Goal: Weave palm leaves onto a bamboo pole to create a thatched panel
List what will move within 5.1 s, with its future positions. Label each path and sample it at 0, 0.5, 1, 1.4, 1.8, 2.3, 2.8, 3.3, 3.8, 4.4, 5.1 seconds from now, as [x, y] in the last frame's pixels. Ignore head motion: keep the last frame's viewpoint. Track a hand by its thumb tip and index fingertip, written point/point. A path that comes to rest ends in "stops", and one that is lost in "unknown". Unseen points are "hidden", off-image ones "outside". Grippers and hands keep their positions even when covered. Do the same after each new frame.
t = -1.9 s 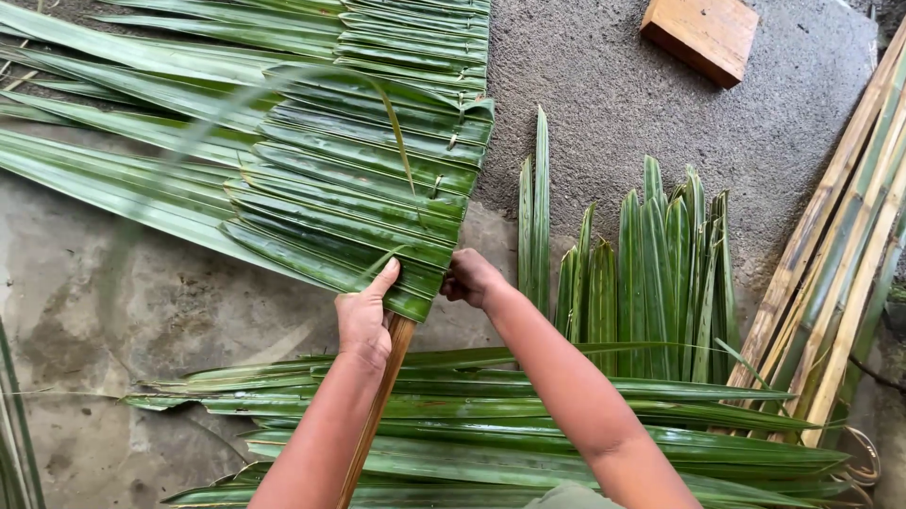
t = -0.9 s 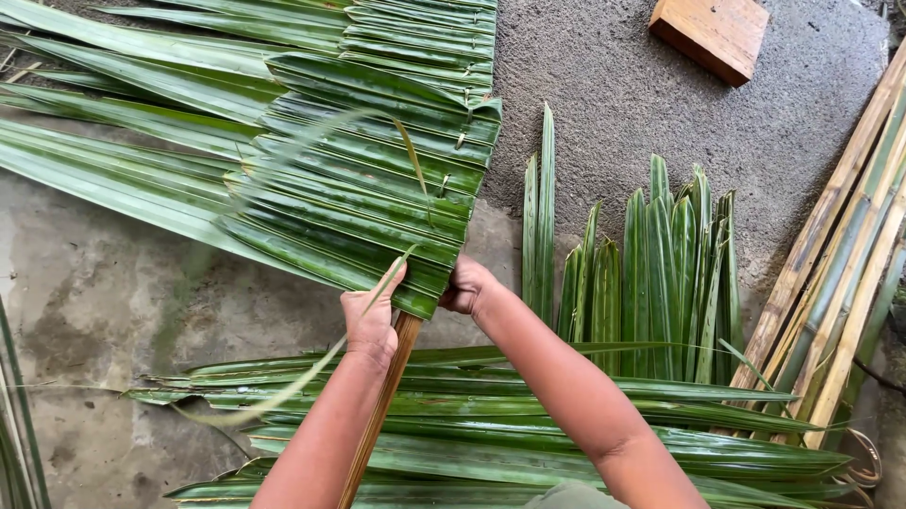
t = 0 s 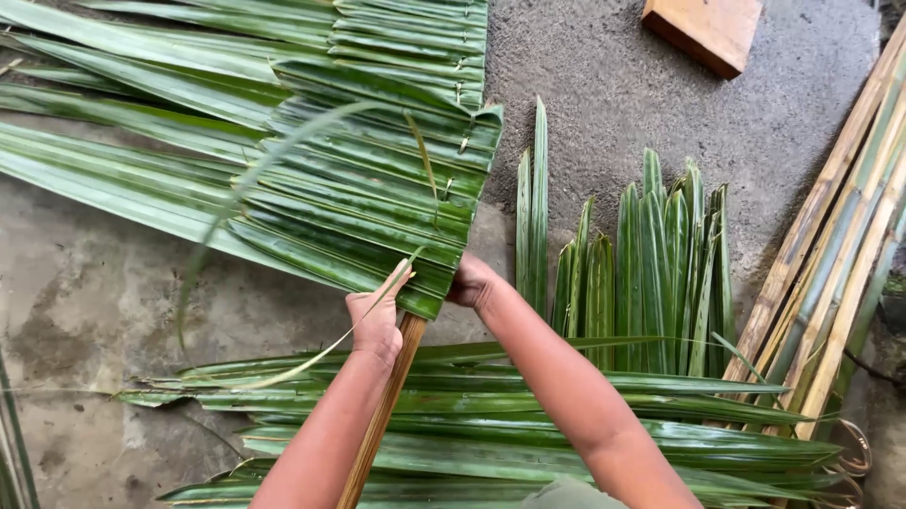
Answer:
thatched palm panel on bamboo pole: [371, 195] [362, 186] [352, 185] [351, 179] [339, 180] [350, 174] [349, 175] [350, 180] [356, 180] [350, 174] [353, 183]
long thin stitching strip: [212, 233] [386, 298] outside [542, 145] [353, 330] [345, 196] [407, 201] [367, 238] [296, 238] [296, 127] [382, 183]
left hand: [420, 257]/[407, 274] [413, 256]/[404, 271] [402, 254]/[384, 293] [401, 254]/[376, 285] [368, 223]/[352, 239] [369, 219]/[358, 238] [362, 224]/[354, 233] [365, 237]/[359, 257] [391, 249]/[375, 256] [383, 250]/[372, 271] [389, 238]/[378, 248]
right hand: [442, 261]/[437, 261] [400, 267]/[404, 269] outside/[326, 490] outside [248, 221]/[229, 203] [317, 212]/[319, 203] [340, 218]/[345, 212] [372, 248]/[350, 231] [383, 313]/[382, 322] [354, 253]/[369, 273] [336, 325]/[336, 362]

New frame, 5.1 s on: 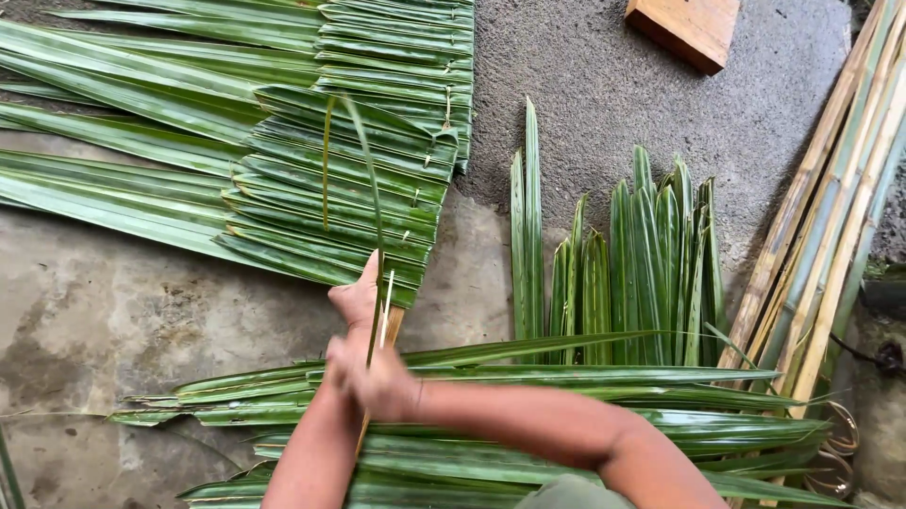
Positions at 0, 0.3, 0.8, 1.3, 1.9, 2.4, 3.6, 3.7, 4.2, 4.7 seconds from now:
thatched palm panel on bamboo pole: [343, 195] [339, 199] [342, 199] [341, 195] [342, 195] [341, 200] [336, 165] [337, 159] [342, 166] [327, 164]
long thin stitching strip: [375, 198] [359, 270] [347, 256] [235, 290] [293, 200] stops
left hand: [381, 249]/[372, 259] [369, 251]/[365, 279] [369, 252]/[354, 298] [348, 258]/[338, 288] [322, 270]/[313, 284] [340, 293]/[337, 306] [392, 234]/[386, 253] [393, 240]/[386, 255] [388, 246]/[386, 258] [246, 358]/[247, 351]
right hand: [333, 342]/[335, 379] [318, 424]/[345, 472] [320, 436]/[345, 481] outside/[325, 449] [382, 277]/[428, 218] [401, 255]/[450, 217] [405, 252]/[404, 252] [406, 249]/[407, 249] [406, 247]/[418, 257] [473, 384]/[479, 346]

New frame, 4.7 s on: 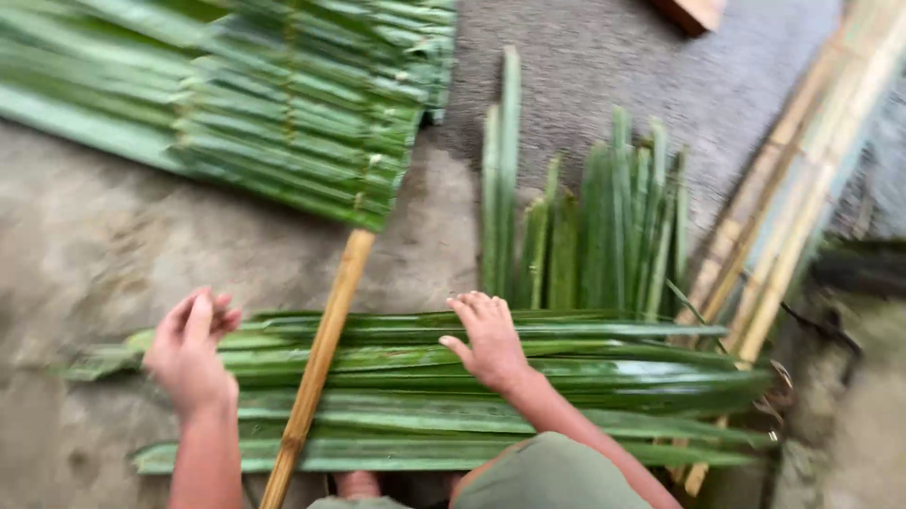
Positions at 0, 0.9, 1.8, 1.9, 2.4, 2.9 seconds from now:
left hand: [201, 301]/[202, 294] [428, 348]/[432, 321] [424, 337]/[430, 322] [424, 338]/[430, 324] [420, 335]/[428, 319] [419, 329]/[425, 314]
right hand: [442, 340]/[450, 302] [604, 285]/[645, 271] [590, 292]/[588, 267] [595, 290]/[613, 266] [565, 284]/[571, 280] [608, 274]/[614, 269]

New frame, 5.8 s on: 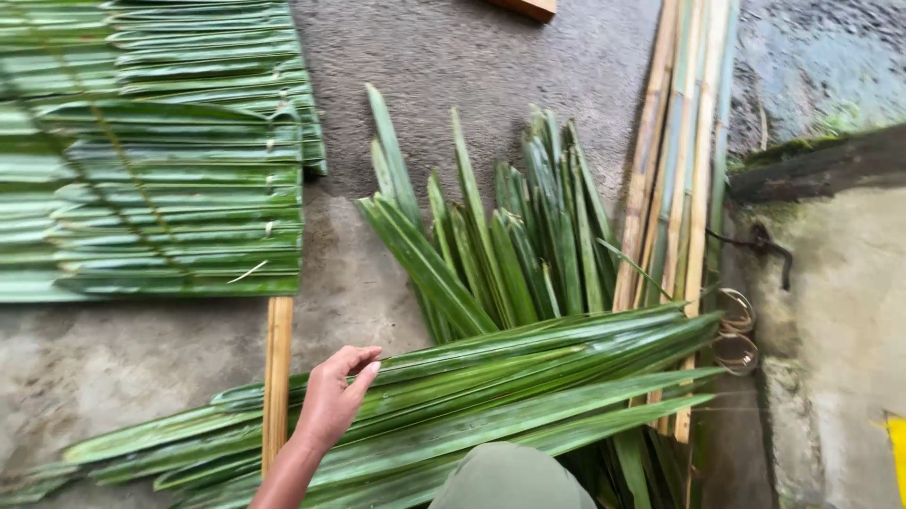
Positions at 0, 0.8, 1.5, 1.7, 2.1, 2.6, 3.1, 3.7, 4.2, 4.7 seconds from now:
long green palm leaf with pale midrib: hidden [428, 382] [444, 401] [430, 399] [429, 399] [428, 402] [447, 397] [475, 398] [474, 403] [467, 401]
left hand: [376, 366]/[383, 354] [392, 360]/[402, 360] [370, 363]/[366, 364] [351, 359]/[347, 357] [340, 356]/[336, 358] [335, 359]/[331, 359] [369, 351]/[370, 355] [418, 363]/[426, 369] [409, 368]/[412, 379] [405, 369]/[406, 382]
right hand: outside [413, 348]/[422, 357] [434, 343]/[440, 336] [446, 312]/[474, 284] [478, 276]/[486, 270] [492, 234]/[492, 221] [500, 241]/[500, 239] [465, 307]/[469, 290] [581, 276]/[579, 264] [552, 260]/[574, 239]

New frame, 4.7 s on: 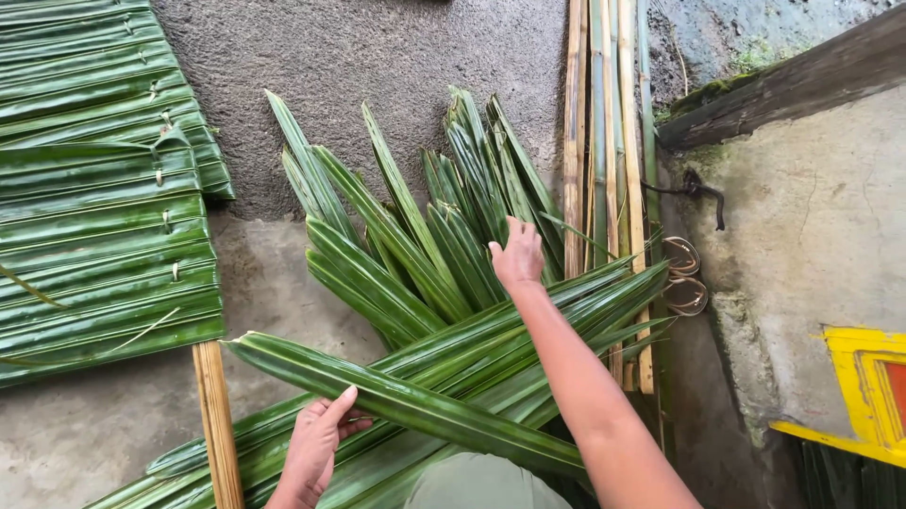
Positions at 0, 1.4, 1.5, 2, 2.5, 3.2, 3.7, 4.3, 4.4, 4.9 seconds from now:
long green palm leaf with pale midrib: [425, 407] [431, 414] [432, 413] [411, 408] [393, 414] [394, 420] [393, 416] [400, 417] stops
broad green palm leaf: [382, 304] [382, 304] [382, 304] [382, 304] [382, 304] [382, 304] [382, 304] [382, 304] [382, 304] [371, 318]
left hand: [353, 389]/[357, 403] [353, 389]/[361, 400] [353, 389]/[361, 398] [336, 366]/[330, 389] [323, 375]/[328, 376] [326, 379]/[329, 384] [328, 375]/[332, 387] [333, 377]/[339, 385] [334, 379]/[341, 382] [339, 375]/[343, 376]
right hand: [491, 244]/[509, 219] [434, 153]/[442, 135] [451, 181]/[449, 163] [460, 317]/[460, 307] [472, 235]/[476, 230] [469, 226]/[467, 230] [484, 212]/[485, 205] [454, 243]/[470, 224] [455, 241]/[467, 226] [388, 328]/[406, 283]

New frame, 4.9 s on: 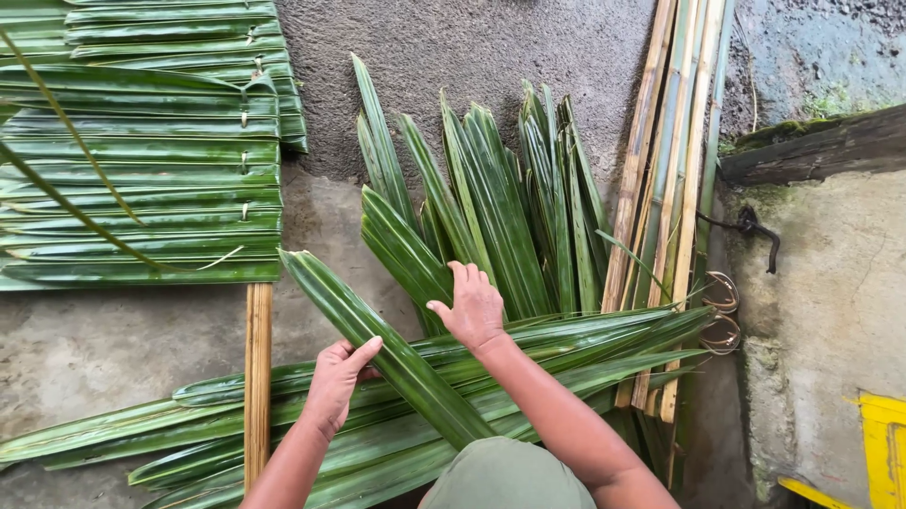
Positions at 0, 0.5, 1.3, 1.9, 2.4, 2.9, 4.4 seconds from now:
long green palm leaf with pale midrib: [432, 396] [434, 395] [376, 358] [303, 367] [303, 367] [336, 355] [352, 319]
broad green palm leaf: [432, 290] [480, 208] outside outside outside [127, 465] [272, 346]
left hand: [378, 341]/[381, 343] [418, 341]/[412, 340] [250, 364]/[256, 376] [240, 352]/[238, 355] [238, 351]/[239, 356] [228, 350]/[218, 365] [215, 320]/[202, 325]
right hand: [427, 306]/[452, 265] [514, 202]/[530, 186] [342, 345]/[335, 330] [269, 341]/[266, 326] [254, 342]/[252, 326] [284, 343]/[295, 321] [298, 312]/[297, 298]

